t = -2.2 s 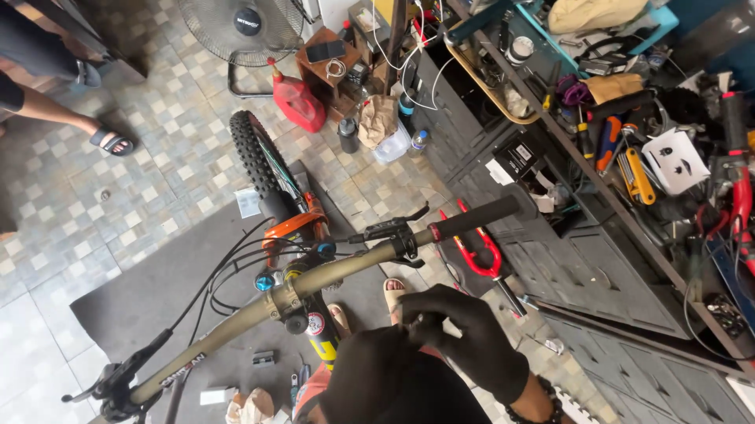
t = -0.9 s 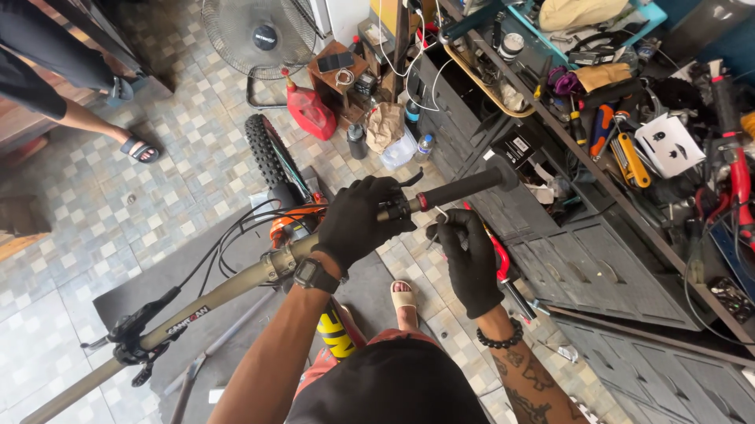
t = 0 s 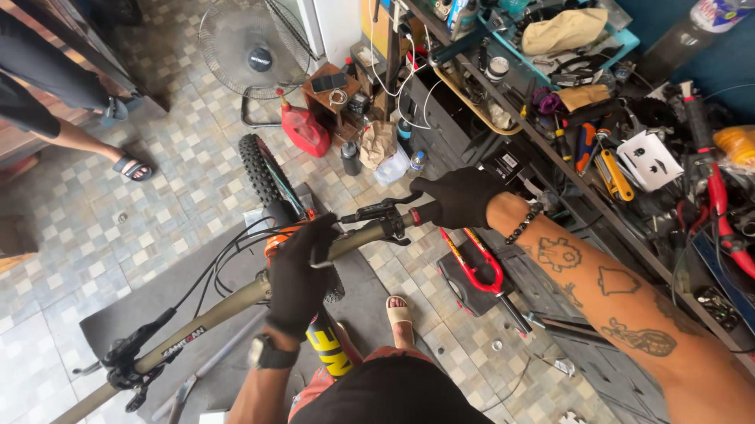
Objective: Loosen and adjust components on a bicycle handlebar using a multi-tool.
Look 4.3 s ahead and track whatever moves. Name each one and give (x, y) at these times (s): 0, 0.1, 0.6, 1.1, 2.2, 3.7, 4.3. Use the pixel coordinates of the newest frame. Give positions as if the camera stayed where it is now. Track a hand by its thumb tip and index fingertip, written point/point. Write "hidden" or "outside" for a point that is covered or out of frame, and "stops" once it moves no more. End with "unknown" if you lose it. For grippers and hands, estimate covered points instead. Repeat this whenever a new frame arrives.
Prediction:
small L-shaped hex key: (319, 259) (333, 258) (365, 245) (379, 236) (383, 234) (444, 267) (419, 264)
left hand: (325, 241)/(332, 216) (340, 229)/(346, 212) (371, 222)/(373, 197) (402, 241)/(387, 198) (408, 236)/(397, 200) (405, 271)/(405, 254) (404, 250)/(421, 252)
right hand: (432, 220)/(414, 191) (433, 219)/(418, 192) (427, 218)/(421, 195) (423, 219)/(419, 193) (420, 215)/(428, 199) (454, 281)/(456, 273) (425, 285)/(430, 273)

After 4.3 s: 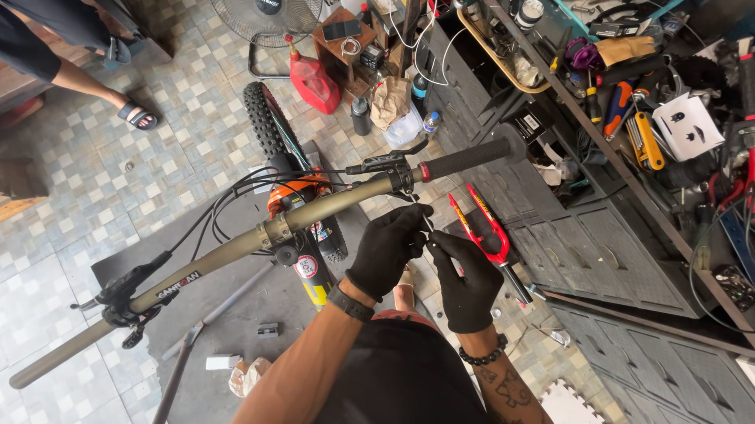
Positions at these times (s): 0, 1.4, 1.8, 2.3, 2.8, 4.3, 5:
small L-shaped hex key: (428, 225) (427, 226) (428, 233) (425, 236) (427, 227) (416, 199) (409, 206)
black brake lever: (387, 161) (387, 161) (387, 161) (387, 161) (387, 161) (400, 168) (402, 171)
left hand: (414, 210)/(431, 214) (413, 211)/(429, 216) (412, 211)/(429, 216) (410, 209)/(425, 221) (412, 209)/(426, 218) (408, 203)/(395, 156) (403, 202)/(395, 160)
right hand: (434, 247)/(440, 234) (434, 241)/(443, 251) (443, 242)/(433, 252) (445, 245)/(426, 259) (429, 249)/(430, 252) (438, 216)/(423, 198) (413, 213)/(409, 219)

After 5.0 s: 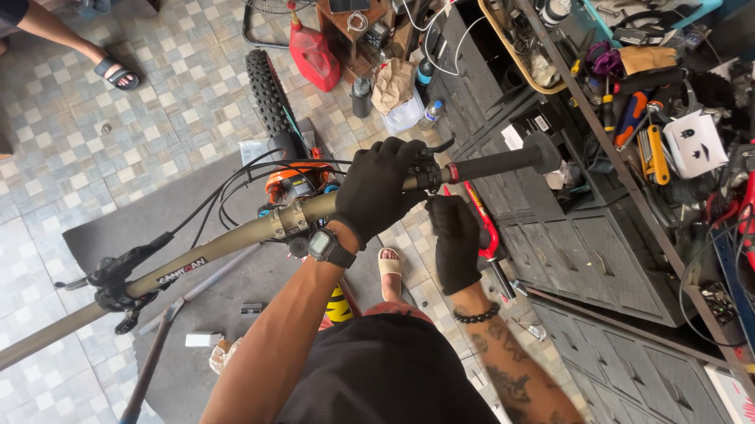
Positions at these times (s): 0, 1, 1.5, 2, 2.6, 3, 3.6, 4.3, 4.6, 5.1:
yellow folding multi-tool: (654, 154) (654, 154) (654, 154) (654, 154) (654, 154) (654, 154) (654, 154) (654, 154) (654, 154) (640, 145)
small L-shaped hex key: (427, 196) (435, 200) (438, 202) (421, 225) (439, 201) (438, 196) (439, 193) (440, 193) hidden hidden
left hand: (424, 193)/(420, 147) (437, 193)/(435, 150) (435, 189)/(438, 148) (434, 194)/(438, 147) (429, 188)/(437, 147) (426, 188)/(434, 145) (427, 187)/(437, 144) (433, 187)/(440, 145) (444, 192)/(441, 137) (427, 193)/(419, 137)
right hand: (431, 204)/(426, 209) (500, 214)/(492, 213) (442, 216)/(431, 213) (442, 215)/(428, 212) (453, 213)/(444, 204) (449, 209)/(448, 199) (449, 206)/(445, 198) (447, 210)/(445, 206) (560, 186)/(553, 190) (634, 149)/(665, 138)

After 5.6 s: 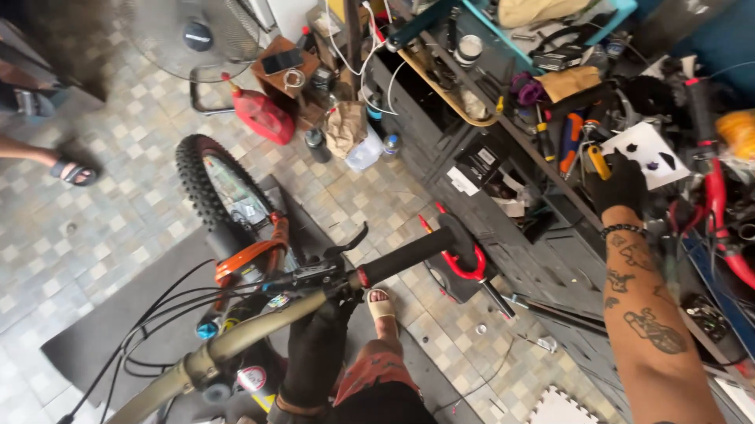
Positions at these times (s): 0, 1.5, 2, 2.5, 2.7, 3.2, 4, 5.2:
yellow folding multi-tool: (598, 163) (647, 155) (616, 154) (611, 153) (577, 198) (577, 198) (577, 198) (610, 151)
long silver hex key: hidden hidden hidden hidden (582, 197) (349, 318) hidden hidden
mountain bike with gold handlebar: (198, 367) (210, 348) stops
left hand: (330, 304)/(341, 286) (336, 308)/(357, 292) unknown
right hand: (588, 174)/(607, 159) (636, 164)/(648, 158) (605, 167)/(628, 162) (599, 167)/(607, 172) (568, 210)/(561, 212) (361, 339)/(354, 332) (340, 372)/(344, 330) (590, 173)/(613, 164)

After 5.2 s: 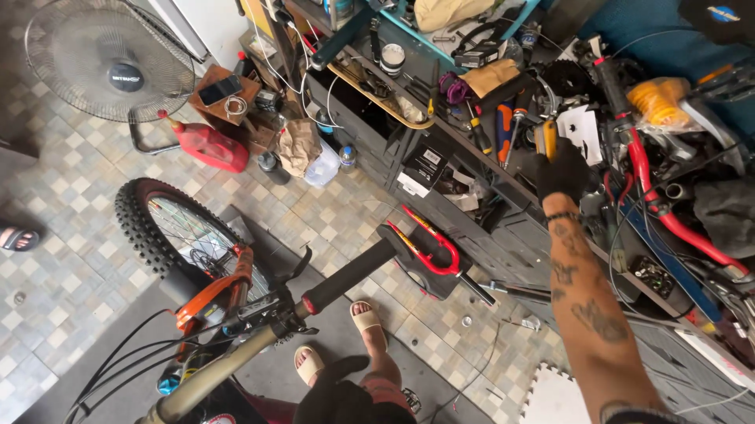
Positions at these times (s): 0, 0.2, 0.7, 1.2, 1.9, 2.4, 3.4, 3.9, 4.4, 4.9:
yellow folding multi-tool: (546, 141) (513, 214) outside outside outside outside outside (17, 291) (25, 247) (17, 252)
mountain bike with gold handlebar: (165, 412) (165, 412) (165, 412) (165, 412) (165, 412) outside (174, 420) outside outside outside
black brake lever: (271, 303) (271, 303) (271, 303) (271, 303) (271, 303) (281, 308) (286, 321) (336, 324) (355, 326) (342, 325)
left hand: (382, 376)/(393, 375) (386, 372)/(399, 365) (335, 407)/(364, 364) outside/(320, 419) outside (140, 381)/(110, 337) (189, 295)/(155, 260) (216, 267)/(195, 240) (214, 262)/(189, 230) (216, 270)/(194, 235)
right hand: (535, 162)/(554, 151) (511, 224)/(530, 174) outside/(341, 387) outside/(296, 412) outside (284, 365)/(263, 321) (229, 310)/(233, 284) (338, 395)/(340, 361) outside/(364, 409) (326, 349)/(330, 323)

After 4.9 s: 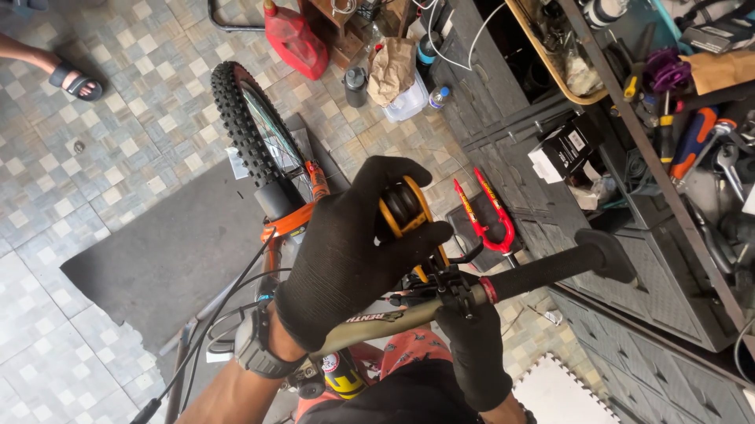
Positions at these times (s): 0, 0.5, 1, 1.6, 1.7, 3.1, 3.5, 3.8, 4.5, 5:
yellow folding multi-tool: (413, 226) (415, 222) (420, 222) (420, 214) (420, 212) (425, 221) (422, 217) (425, 209) (430, 216) (433, 232)
mountain bike with gold handlebar: (301, 351) (297, 347) (289, 340) (291, 337) (290, 335) (292, 338) stops
black brake lever: (441, 283) (436, 276) (429, 269) (425, 259) (424, 257) (426, 257) (425, 258) (428, 261) (433, 262) (436, 259)
left hand: (446, 237)/(417, 180) (449, 235)/(420, 176) (453, 231)/(424, 175) (449, 216)/(425, 163) (452, 215)/(427, 162) (460, 219)/(429, 175) (447, 231)/(437, 154) (446, 230)/(453, 151) (472, 233)/(442, 159) (471, 254)/(437, 186)
right hand: (442, 312)/(447, 285) (443, 300)/(450, 265) (432, 300)/(442, 259) (427, 303)/(437, 250) (426, 299)/(434, 256) (433, 295)/(432, 252) (434, 291)/(429, 261) (437, 295)/(437, 254) (438, 296)/(437, 252) (432, 293)/(431, 247)

